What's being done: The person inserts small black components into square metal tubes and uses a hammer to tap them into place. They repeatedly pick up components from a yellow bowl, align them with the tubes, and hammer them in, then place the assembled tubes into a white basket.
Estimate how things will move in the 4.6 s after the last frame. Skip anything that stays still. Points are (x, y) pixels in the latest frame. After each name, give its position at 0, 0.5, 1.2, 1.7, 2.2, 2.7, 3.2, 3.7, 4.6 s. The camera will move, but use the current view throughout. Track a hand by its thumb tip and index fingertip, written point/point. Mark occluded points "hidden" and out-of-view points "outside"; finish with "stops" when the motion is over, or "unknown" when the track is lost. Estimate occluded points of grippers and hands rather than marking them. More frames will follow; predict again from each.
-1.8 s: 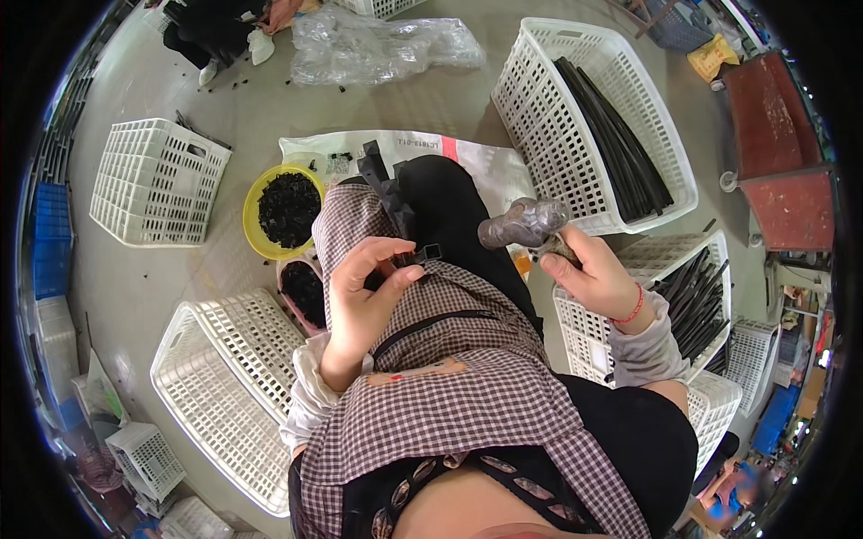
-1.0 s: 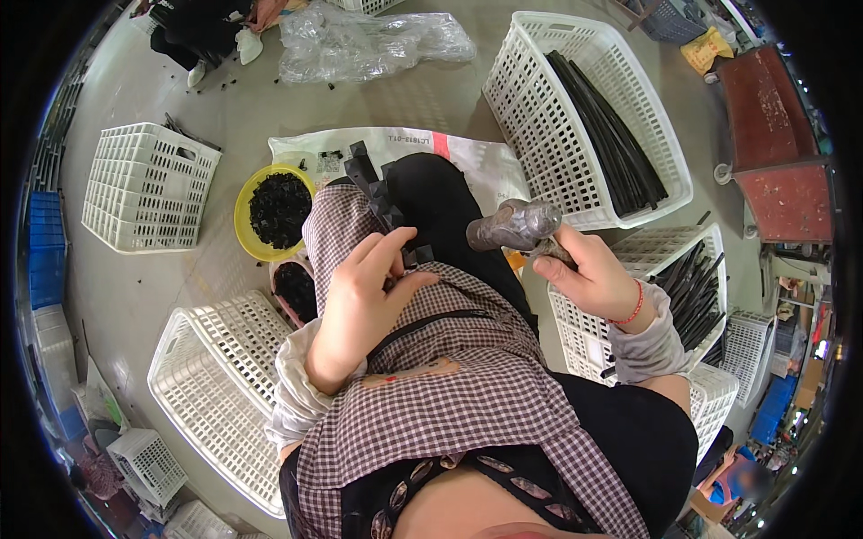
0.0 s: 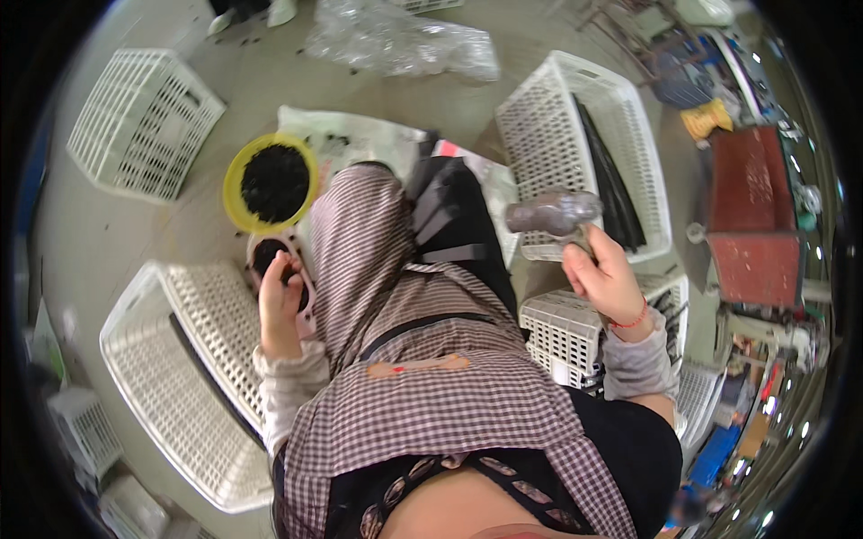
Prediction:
metal hammer with wooden handle: (569, 229) (556, 253) (533, 258) (528, 262) (525, 262) (534, 261) (545, 262) (532, 256) (537, 267)
left hand: (279, 252)/(286, 255) (270, 290)/(274, 289) (433, 213)/(428, 191) (455, 233)/(447, 217) (399, 214)/(435, 235) (295, 229)/(299, 226) (305, 302)/(294, 292) (304, 298)/(299, 303) (325, 255)/(332, 237)
right hand: (565, 250)/(562, 238) (556, 255)/(555, 266) (527, 274)/(534, 239) (521, 278)/(514, 260) (517, 280)/(513, 263) (525, 275)/(520, 261) (537, 267)/(532, 256) (526, 262)/(522, 250) (531, 270)/(525, 259)

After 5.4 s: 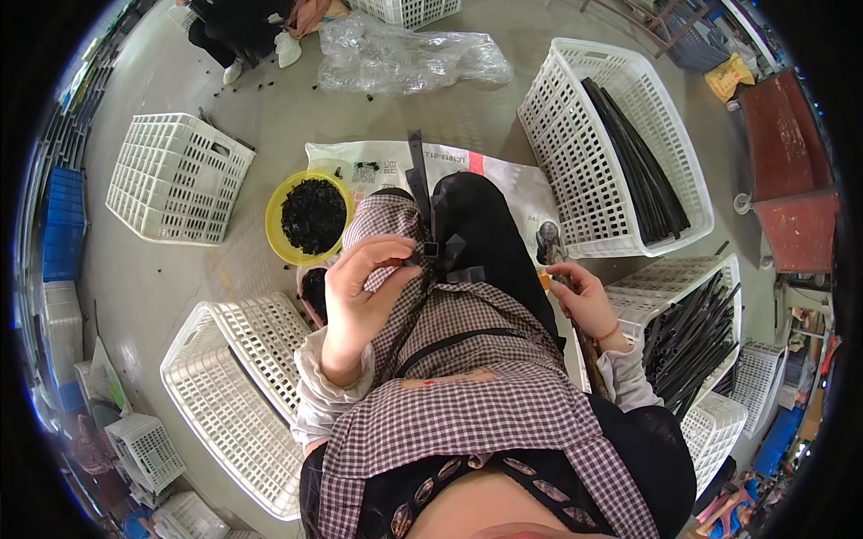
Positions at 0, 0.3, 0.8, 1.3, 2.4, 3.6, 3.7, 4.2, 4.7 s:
metal hammer with wooden handle: (557, 274) (558, 276) (559, 271) (539, 241) (529, 229) hidden hidden (506, 213) (506, 213)
bundle of black square metal tubes: (437, 243) (436, 237) (433, 238) (448, 229) (455, 227) (370, 206) (364, 196) (362, 182) (364, 206)
single black square metal tube: (419, 168) (419, 168) (419, 168) (419, 168) (419, 168) (419, 168) (419, 168) (415, 108) (412, 76)
small black plastic end cap: (413, 257) (428, 253) (426, 249) (439, 248) hidden hidden hidden hidden hidden
left hand: (412, 270)/(405, 250) (424, 264)/(424, 241) (428, 270)/(415, 230) (444, 265)/(436, 238) (457, 277)/(437, 234) (386, 201)/(369, 171) (361, 197)/(338, 171) (337, 201)/(307, 184) (342, 195)/(311, 181)
right hand: (551, 285)/(547, 273) (551, 290)/(548, 277) (556, 292)/(558, 259) (561, 291)/(546, 228) (536, 269)/(523, 205) (506, 186)/(510, 182) (484, 160)/(489, 159) (427, 175)/(434, 175) (407, 156)/(408, 164)

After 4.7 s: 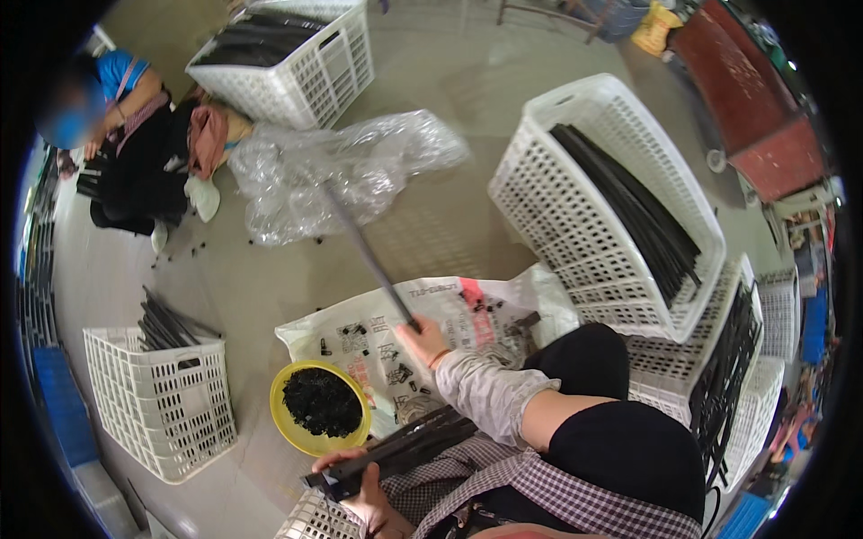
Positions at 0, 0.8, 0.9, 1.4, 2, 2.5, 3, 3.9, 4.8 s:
bundle of black square metal tubes: (398, 451) (422, 482) (432, 474) (550, 463) (520, 442) (482, 418) (563, 421) (695, 297) (636, 213)
left hand: (375, 464)/(329, 452) (475, 505)/(411, 486) (489, 491)/(435, 481) (565, 488)/(557, 489) (574, 468)/(586, 451) (630, 463)/(627, 461) (647, 484)/(663, 482) (506, 468)/(505, 463) (487, 465)/(485, 461)
right hand: (399, 326)/(403, 331) (443, 456)/(425, 449) (450, 456)/(433, 447) (508, 445)/(495, 444) (490, 418)/(494, 432) (527, 443)/(498, 438) (612, 464)/(571, 444) (693, 315)/(689, 249) (619, 251)/(618, 233)

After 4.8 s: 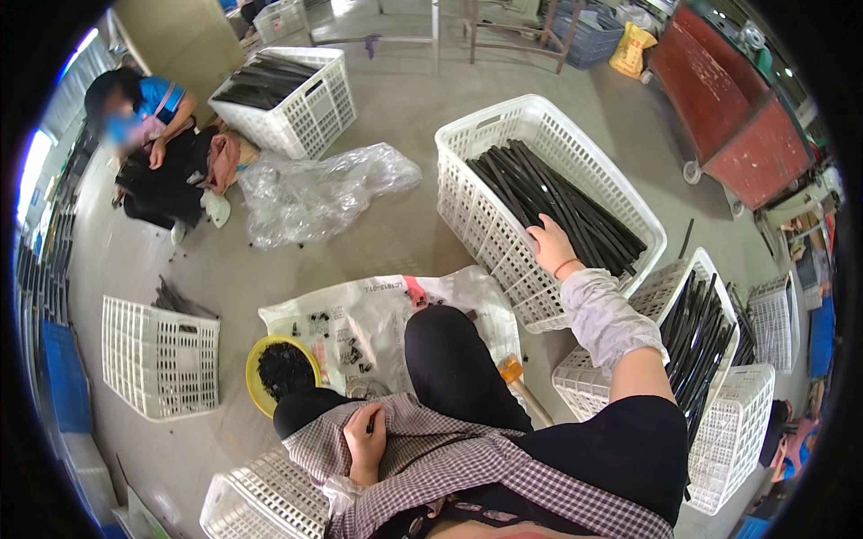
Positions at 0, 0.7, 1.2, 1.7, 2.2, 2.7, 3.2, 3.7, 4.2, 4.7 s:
second bundle of black square metal tubes: (304, 530) (304, 530) (304, 530) (304, 530) (299, 515) (301, 511) (305, 503) (304, 505) (303, 509) outside
left hand: (380, 410)/(379, 405) (309, 531)/(304, 530) (373, 529)/(371, 531) outside (359, 529)/(356, 530) (361, 518)/(359, 520) (366, 506)/(355, 518) (363, 516)/(356, 521) (362, 519)/(353, 525) outside
right hand: (532, 244)/(530, 228) (409, 303)/(391, 289) (284, 487)/(265, 489) (294, 491)/(286, 498) (296, 499)/(287, 505) (298, 499)/(288, 506) (302, 500)/(287, 507) stops

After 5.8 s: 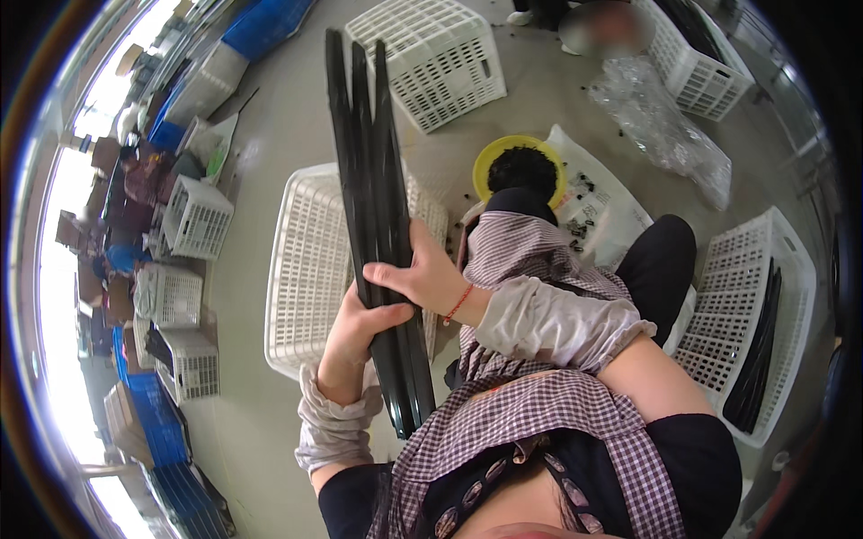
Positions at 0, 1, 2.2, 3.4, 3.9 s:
second bundle of black square metal tubes: (378, 236) (593, 279) (669, 243) (686, 227) (687, 227)
left hand: (407, 306)/(406, 274) (608, 263)/(612, 282) (656, 251)/(660, 214) (683, 214)/(683, 202) (691, 229)/(705, 216)
right hand: (373, 266)/(386, 230) (615, 292)/(622, 272) (649, 247)/(661, 222) (672, 241)/(676, 229) (665, 242)/(668, 223)

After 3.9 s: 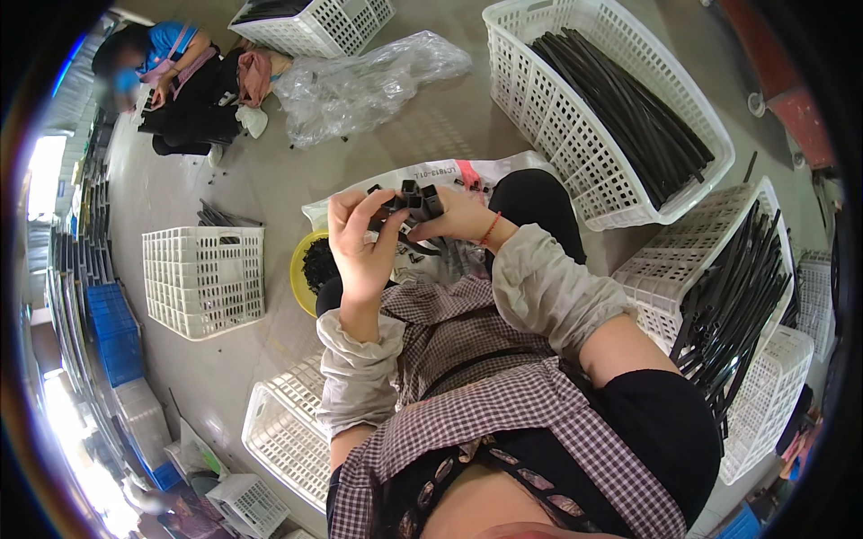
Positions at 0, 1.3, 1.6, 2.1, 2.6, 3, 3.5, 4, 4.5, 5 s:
second bundle of black square metal tubes: (405, 208) (391, 226) (397, 241) (391, 226) (364, 301) (386, 306) (374, 311) (350, 306) (334, 300) (399, 265)
left hand: (401, 214)/(389, 195) (394, 239)/(343, 200) (379, 266)/(340, 243) (346, 322)/(310, 306) (330, 341)/(288, 312) (336, 337)/(303, 314) (339, 330)/(313, 319) (343, 315)/(321, 306) (340, 296)/(324, 292) (428, 303)/(349, 230)
right hand: (410, 239)/(399, 215) (407, 225)/(391, 208) (405, 206)/(416, 203) outside (451, 162)/(446, 177) (468, 219)/(469, 226) (444, 245)/(441, 222) (419, 284)/(392, 254) (368, 302)/(353, 291) (396, 271)/(375, 229)

